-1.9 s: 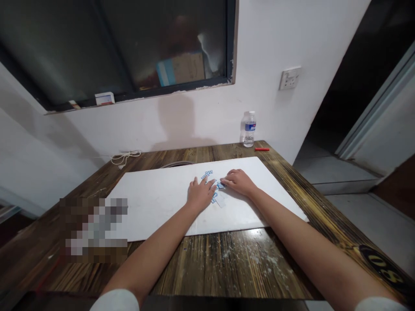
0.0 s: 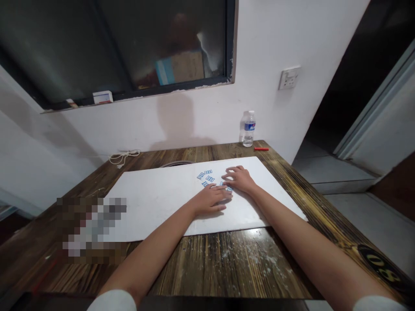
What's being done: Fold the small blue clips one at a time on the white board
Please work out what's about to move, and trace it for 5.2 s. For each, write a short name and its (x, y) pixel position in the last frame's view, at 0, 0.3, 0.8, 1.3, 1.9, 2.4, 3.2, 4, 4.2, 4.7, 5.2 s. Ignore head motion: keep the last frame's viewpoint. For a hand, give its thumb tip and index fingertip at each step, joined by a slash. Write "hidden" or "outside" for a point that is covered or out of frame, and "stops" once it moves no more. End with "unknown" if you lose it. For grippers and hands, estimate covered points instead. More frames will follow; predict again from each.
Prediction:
left hand: (227, 207)/(234, 198) (218, 191)/(220, 190) (210, 187)/(212, 180) (208, 189)/(211, 179) (211, 201)/(215, 184) (209, 191)/(213, 184) (205, 201)/(214, 185) (204, 202)/(212, 184) (210, 194)/(212, 184) (211, 200)/(213, 185) (210, 202)/(214, 186)
right hand: (224, 181)/(223, 177) (227, 176)/(226, 173) (223, 187)/(221, 173) (216, 194)/(213, 177) (217, 199)/(211, 179) (220, 182)/(216, 176) (215, 194)/(216, 192) (215, 195)/(219, 194) (215, 200)/(220, 193) (216, 194)/(215, 187) (216, 189)/(215, 182)

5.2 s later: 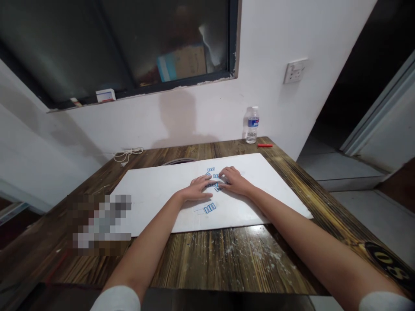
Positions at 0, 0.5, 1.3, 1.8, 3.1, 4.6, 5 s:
small blue clip strip: (209, 208) (209, 208) (210, 200) (221, 207) stops
left hand: (213, 199)/(217, 182) (213, 197)/(216, 181) (212, 194)/(216, 182) (211, 194)/(216, 182) (211, 190)/(215, 179) (198, 179)/(201, 177) (204, 181)/(202, 174)
right hand: (219, 186)/(217, 178) (218, 191)/(213, 188) (212, 202)/(211, 202) (218, 184)/(219, 194) (217, 184)/(216, 189) (219, 184)/(220, 187) (219, 183)/(220, 188)

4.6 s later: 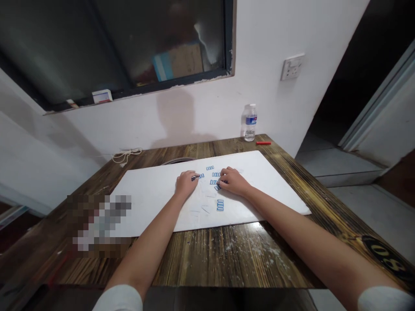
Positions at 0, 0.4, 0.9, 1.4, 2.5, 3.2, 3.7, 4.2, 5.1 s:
left hand: (197, 178)/(200, 176) (203, 180)/(202, 173) (199, 178)/(200, 174) (197, 178)/(200, 174) (201, 179)/(206, 175) (209, 191)/(211, 178) (206, 187)/(210, 178) (212, 196)/(214, 194) (212, 188)/(214, 184)
right hand: (218, 182)/(219, 186) (218, 182)/(220, 186) (218, 183)/(215, 184) (213, 200)/(204, 188) (217, 179)/(213, 180) (216, 187)/(212, 184) (215, 191)/(212, 191) (219, 179)/(219, 178) (228, 169)/(227, 170)

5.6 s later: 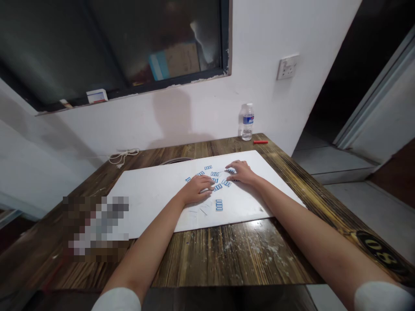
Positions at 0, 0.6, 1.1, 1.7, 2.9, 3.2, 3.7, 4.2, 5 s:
left hand: (212, 193)/(214, 191) (224, 207)/(232, 192) (217, 188)/(220, 179) (212, 183)/(211, 176) (214, 185)/(215, 187) (214, 185)/(214, 187) (214, 185)/(214, 186) (213, 185)/(214, 187) (210, 187)/(214, 188)
right hand: (226, 178)/(225, 169) (226, 174)/(228, 171) (226, 170)/(225, 174) (223, 174)/(219, 173) (232, 170)/(232, 165) (235, 166)/(233, 164) (233, 168)/(232, 164) (237, 178)/(231, 163) (239, 191)/(228, 167)

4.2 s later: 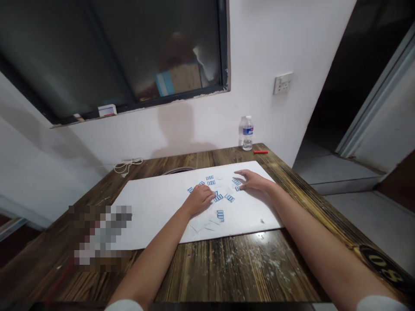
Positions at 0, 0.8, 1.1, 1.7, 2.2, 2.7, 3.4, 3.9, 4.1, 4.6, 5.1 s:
small blue clip strip: (237, 181) (237, 182) (236, 181) (237, 183) (247, 183) (249, 181) (244, 181) (215, 197) (216, 198) (210, 186) (213, 188)
small blue clip strip: (239, 187) (240, 198) stops
left hand: (215, 196)/(216, 197) (213, 197)/(216, 198) (213, 198)/(216, 198) (212, 198)/(216, 198) (212, 196)/(215, 196) (190, 180)/(195, 181) (197, 182)/(201, 183) (218, 203)/(217, 200) (218, 201)/(215, 202) (209, 188)/(209, 193) (212, 191)/(211, 196)
right hand: (239, 188)/(233, 173) (241, 202)/(230, 178) (235, 190)/(232, 175) (237, 181)/(235, 183) (243, 185)/(242, 185) (245, 185)/(244, 182) (241, 177)/(242, 177) (219, 198)/(218, 198) (220, 196)/(219, 197) (221, 219)/(219, 211) (221, 212)/(220, 211)

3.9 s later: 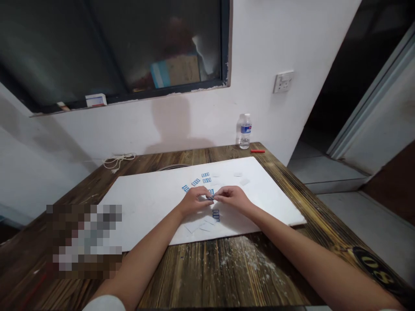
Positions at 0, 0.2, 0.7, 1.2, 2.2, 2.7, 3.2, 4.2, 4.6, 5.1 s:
small blue clip strip: (216, 215) (216, 215) (216, 216) (216, 212) (216, 195) (213, 193) (213, 194) (199, 189) stops
small blue clip strip: (211, 197) (212, 198) (206, 186) (209, 188) (212, 196) (212, 193) (213, 195) (199, 191) stops
left hand: (214, 204)/(213, 200) (214, 202)/(211, 202) (205, 187)/(204, 193) (208, 190)/(207, 195) (214, 201)/(211, 206) (213, 198)/(211, 198) (211, 196)/(211, 198) (197, 191)/(196, 193) (199, 196)/(200, 198) (197, 194)/(198, 196)
right hand: (215, 198)/(215, 199) (216, 196)/(215, 197) (216, 220)/(215, 212) (217, 212)/(216, 212) (216, 195)/(215, 194) (217, 193)/(218, 195) (224, 186)/(224, 189) (240, 202)/(237, 198) (240, 201)/(237, 200) (236, 206)/(235, 203)

